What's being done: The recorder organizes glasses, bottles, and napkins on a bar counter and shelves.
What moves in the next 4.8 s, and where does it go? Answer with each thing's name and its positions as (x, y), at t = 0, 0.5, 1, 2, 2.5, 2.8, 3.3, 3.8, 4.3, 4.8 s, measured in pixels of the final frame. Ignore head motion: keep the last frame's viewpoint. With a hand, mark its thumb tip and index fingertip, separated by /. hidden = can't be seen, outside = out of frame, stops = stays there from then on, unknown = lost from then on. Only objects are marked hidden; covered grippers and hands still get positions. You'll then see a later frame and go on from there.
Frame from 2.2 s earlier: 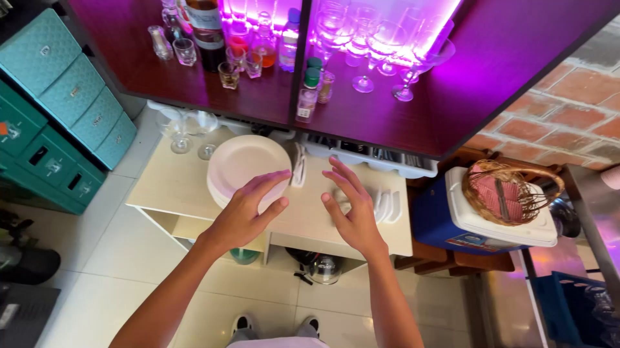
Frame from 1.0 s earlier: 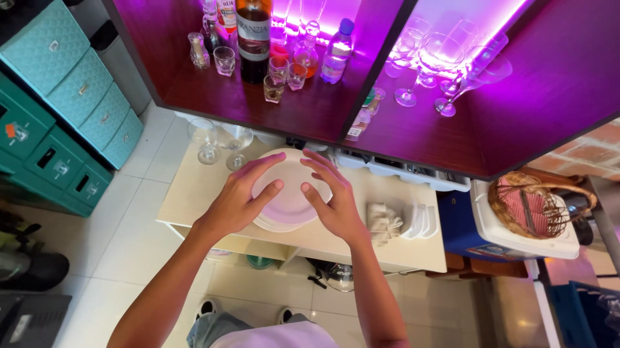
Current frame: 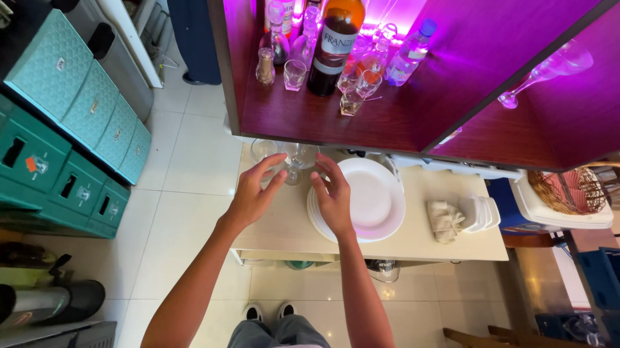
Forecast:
clear martini glass: (299, 160) (299, 160) (297, 159) (294, 192) (294, 214) (305, 224) (381, 242) (515, 237) (578, 190) (579, 145)
left hand: (285, 172)/(285, 155) (288, 163)/(275, 152) (293, 158)/(276, 148) (276, 190)/(277, 179) (271, 222)/(273, 198) (280, 237)/(284, 205) (365, 257)/(362, 214) (529, 246)/(504, 211) (606, 187)/(574, 162) (608, 128)/(577, 117)
right hand: (313, 175)/(318, 157) (315, 152)/(327, 144) (314, 152)/(317, 146) (311, 194)/(311, 183) (320, 225)/(317, 204) (341, 239)/(331, 213) (428, 271)/(414, 231) (579, 265)/(545, 230) outside/(609, 184) outside/(608, 139)

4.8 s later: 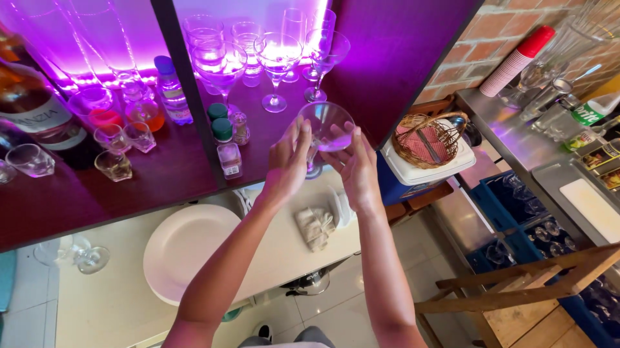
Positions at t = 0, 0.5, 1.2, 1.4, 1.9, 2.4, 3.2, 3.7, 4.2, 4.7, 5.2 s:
clear martini glass: (321, 138) (335, 106) stops
left hand: (305, 124)/(303, 114) (324, 89)/(322, 88) (322, 100)/(314, 96) (325, 113)/(324, 107) (338, 111)/(331, 104) (341, 112)/(333, 105) (346, 175)/(330, 153) (283, 232)/(262, 200) (143, 326)/(127, 283) outside/(32, 332) outside
right hand: (361, 130)/(345, 122) (367, 90)/(352, 92) (373, 91)/(349, 93) (368, 106)/(340, 104) (360, 109)/(336, 106) (362, 109)/(339, 106) (352, 164)/(347, 146) (288, 217)/(279, 192) (163, 303)/(157, 270) (76, 345)/(66, 313) outside/(1, 331)

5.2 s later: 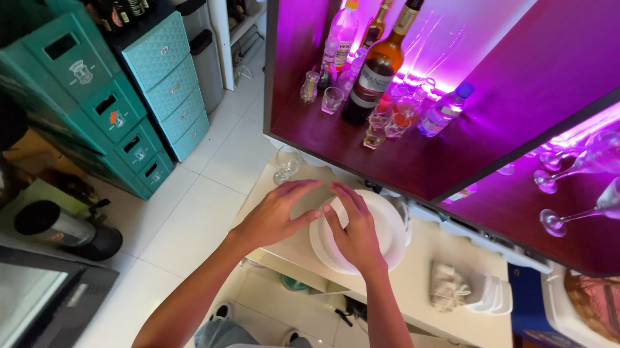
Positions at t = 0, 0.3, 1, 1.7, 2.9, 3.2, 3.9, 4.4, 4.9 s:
clear stemmed goblet: (286, 165) (286, 165) (300, 152) (294, 152) (306, 216) (362, 242) (486, 297) (543, 247) (581, 202)
left hand: (320, 214)/(319, 181) (278, 173)/(284, 148) (287, 160)/(287, 126) (282, 159)/(287, 130) (284, 240)/(301, 185) (353, 279)/(363, 215) (496, 343)/(504, 270) (551, 273)/(569, 217) (598, 223)/(594, 175)
right hand: (325, 208)/(333, 185) (293, 174)/(303, 159) (289, 163)/(313, 143) (283, 162)/(300, 144) (285, 236)/(316, 211) (350, 269)/(381, 239) (477, 326)/(511, 300) (532, 268)/(573, 248) (584, 219)/(607, 198)

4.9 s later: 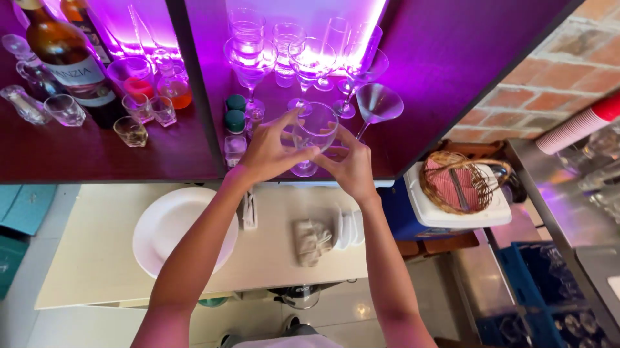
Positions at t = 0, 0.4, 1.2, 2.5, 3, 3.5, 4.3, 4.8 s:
clear stemmed goblet: (312, 134) (311, 119) (311, 118) (310, 118) (304, 114) stops
left hand: (316, 152)/(303, 106) (316, 136)/(298, 95) (318, 132)/(296, 92) (296, 151)/(299, 136) (298, 185)/(298, 166) (285, 241)/(284, 222) (149, 269)/(150, 243) (87, 251)/(80, 226)
right hand: (312, 153)/(325, 123) (312, 136)/(322, 108) (312, 136)/(323, 106) (308, 152)/(312, 139) (311, 192)/(315, 167) (324, 235)/(326, 210) (179, 269)/(180, 238) (123, 238)/(120, 206)

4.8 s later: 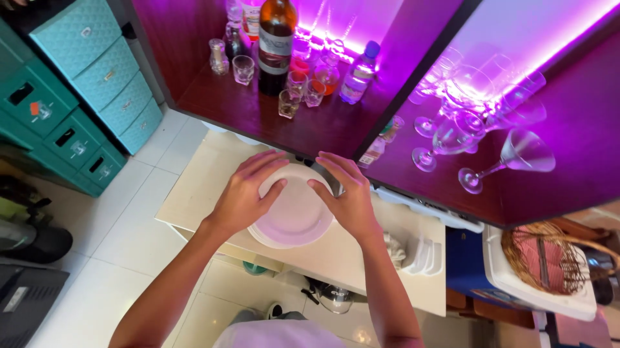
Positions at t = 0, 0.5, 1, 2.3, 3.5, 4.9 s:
yellow-tinted shot glass: (289, 103) (289, 103) (289, 103) (261, 96) (274, 106) (257, 100)
clear shot glass: (243, 70) (243, 70) (243, 70) (243, 70) (248, 63) (233, 92)
left hand: (284, 182)/(287, 162) (258, 124)/(261, 102) (258, 86)/(262, 62) (240, 97)/(246, 78) (247, 63)/(234, 50) (229, 100)/(221, 70)
right hand: (309, 183)/(318, 158) (284, 130)/(297, 105) (291, 107)/(309, 96) (247, 100)/(260, 81) (258, 110)/(271, 90) (240, 103)/(254, 83)

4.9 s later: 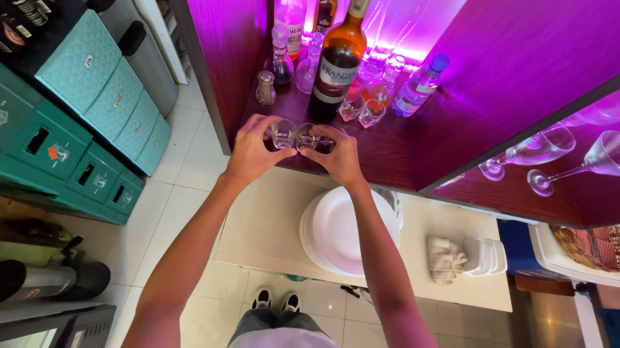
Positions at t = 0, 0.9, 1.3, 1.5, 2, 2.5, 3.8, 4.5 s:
yellow-tinted shot glass: (307, 137) (284, 133) (282, 133) (283, 133) stops
clear shot glass: (283, 133) (259, 131) stops
clear shot glass: (351, 108) (351, 108) (351, 108) (351, 108) (351, 108) (351, 108) (373, 110) (380, 117)
clear shot glass: (372, 113) (372, 113) (372, 113) (372, 113) (372, 113) (372, 113) (392, 117) (404, 132)
left hand: (294, 152)/(280, 119) (269, 142)/(242, 120) (266, 141)/(240, 119) (265, 140)/(239, 119) (266, 149)/(234, 121) (323, 177)/(314, 149) (383, 123)/(372, 94) (390, 127)/(381, 95)
right hand: (303, 152)/(314, 127) (277, 149)/(289, 128) (276, 149)/(289, 127) (277, 149)/(290, 127) (281, 155)/(299, 122) (348, 159)/(372, 131) (382, 125)/(399, 107) (394, 142)/(407, 126)

